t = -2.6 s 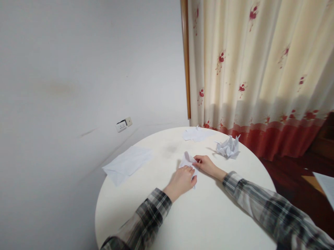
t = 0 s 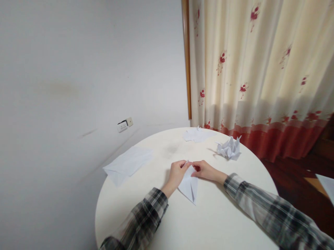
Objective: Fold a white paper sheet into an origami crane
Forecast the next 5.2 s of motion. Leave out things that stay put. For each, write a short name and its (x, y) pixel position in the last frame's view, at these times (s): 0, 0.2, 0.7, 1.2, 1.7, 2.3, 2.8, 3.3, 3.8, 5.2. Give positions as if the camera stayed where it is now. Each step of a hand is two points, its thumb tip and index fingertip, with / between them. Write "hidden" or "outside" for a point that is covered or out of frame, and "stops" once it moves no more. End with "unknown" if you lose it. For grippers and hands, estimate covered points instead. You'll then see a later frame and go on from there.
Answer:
partly folded white origami paper: (189, 181) (189, 181) (189, 181) (189, 177) (188, 173) (189, 175) (189, 174) (189, 171) (190, 170) (188, 173)
left hand: (190, 163)/(190, 170) (190, 162)/(191, 163) (189, 162)/(191, 162) (189, 167)/(189, 167) (184, 169)/(185, 167) (178, 172)/(185, 170) (179, 171)/(185, 168) (183, 167)/(184, 161) (185, 169)/(181, 170) (186, 170)/(183, 169)
right hand: (192, 176)/(193, 172) (192, 176)/(193, 173) (193, 176)/(194, 173) (194, 173)/(195, 171) (195, 170)/(194, 168) (199, 173)/(194, 171) (199, 173)/(195, 171) (198, 169)/(197, 167) (197, 169)/(196, 167) (196, 171)/(195, 170)

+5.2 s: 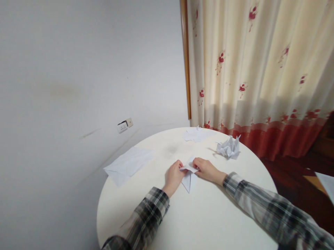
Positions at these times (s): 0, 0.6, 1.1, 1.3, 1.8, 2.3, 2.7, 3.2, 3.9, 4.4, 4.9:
partly folded white origami paper: (188, 172) (188, 174) (189, 171) (190, 170) (190, 167) (192, 164) (192, 164) (192, 165) (189, 168) (190, 164) (193, 164)
left hand: (186, 170)/(183, 169) (185, 169)/(184, 168) (186, 168)/(181, 161) (187, 169)/(180, 160) (188, 173)/(181, 157) (191, 171)/(183, 156) (192, 173)/(184, 157) (187, 174)/(186, 160) (185, 171)/(180, 159) (185, 173)/(183, 158) (187, 170)/(187, 159)
right hand: (196, 171)/(195, 169) (196, 173)/(195, 171) (196, 169)/(196, 168) (198, 167)/(198, 165) (194, 169)/(194, 163) unknown

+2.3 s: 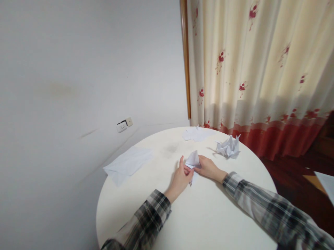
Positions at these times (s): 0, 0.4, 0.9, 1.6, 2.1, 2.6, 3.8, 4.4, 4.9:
left hand: (192, 172)/(184, 156) (192, 173)/(184, 158) (188, 175)/(186, 160) (185, 172)/(180, 159) (185, 173)/(184, 158) (187, 171)/(187, 159) (193, 181)/(192, 161) (192, 176)/(190, 167) (187, 181)/(185, 184)

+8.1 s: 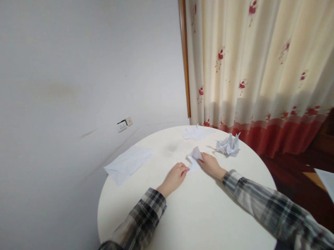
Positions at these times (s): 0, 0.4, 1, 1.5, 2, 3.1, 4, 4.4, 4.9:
left hand: (186, 171)/(191, 172) (190, 174)/(196, 174) (186, 178)/(195, 180) (186, 178)/(195, 180) (187, 175)/(193, 176) (187, 175)/(192, 172) (188, 176)/(193, 168) (188, 176)/(195, 171) (184, 171)/(190, 170)
right hand: (199, 160)/(200, 159) (194, 162)/(198, 157) (194, 167)/(197, 156) (194, 166)/(196, 156) (194, 167)/(196, 156) (199, 160)/(198, 154) (196, 163)/(198, 161) (194, 165)/(196, 154) (196, 165)/(195, 154)

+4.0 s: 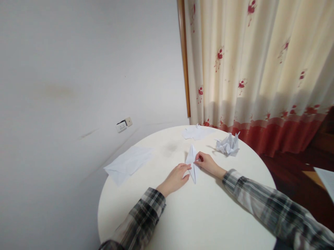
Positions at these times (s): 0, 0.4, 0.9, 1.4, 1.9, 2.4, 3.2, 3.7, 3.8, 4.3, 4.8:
partly folded white origami paper: (192, 163) (193, 165) (193, 165) (193, 166) (193, 165) (193, 165) (193, 171) (192, 175) stops
left hand: (188, 175)/(193, 168) (188, 176)/(195, 170) (184, 171)/(190, 169) (183, 173)/(191, 171) (182, 172)/(189, 169) (180, 168)/(184, 166) (184, 171)/(185, 171) (189, 170)/(185, 175) (189, 170)/(184, 175) (188, 170)/(185, 174) (188, 170)/(187, 173)
right hand: (196, 162)/(198, 161) (194, 165)/(196, 154) (195, 165)/(195, 154) (196, 165)/(195, 154) (196, 165)/(194, 156) (196, 165)/(194, 156) (195, 169)/(192, 160) (191, 173)/(189, 166) stops

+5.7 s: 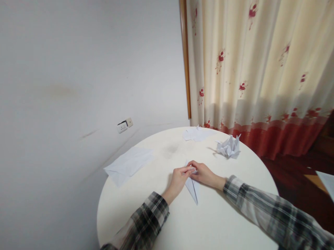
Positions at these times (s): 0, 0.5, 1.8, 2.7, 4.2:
partly folded white origami paper: (192, 183) (192, 183) (191, 183) (190, 179) (190, 176)
left hand: (194, 170)/(196, 169) (194, 168)/(197, 168) (191, 165)/(196, 166) (188, 172)/(186, 172) (186, 173)/(185, 175)

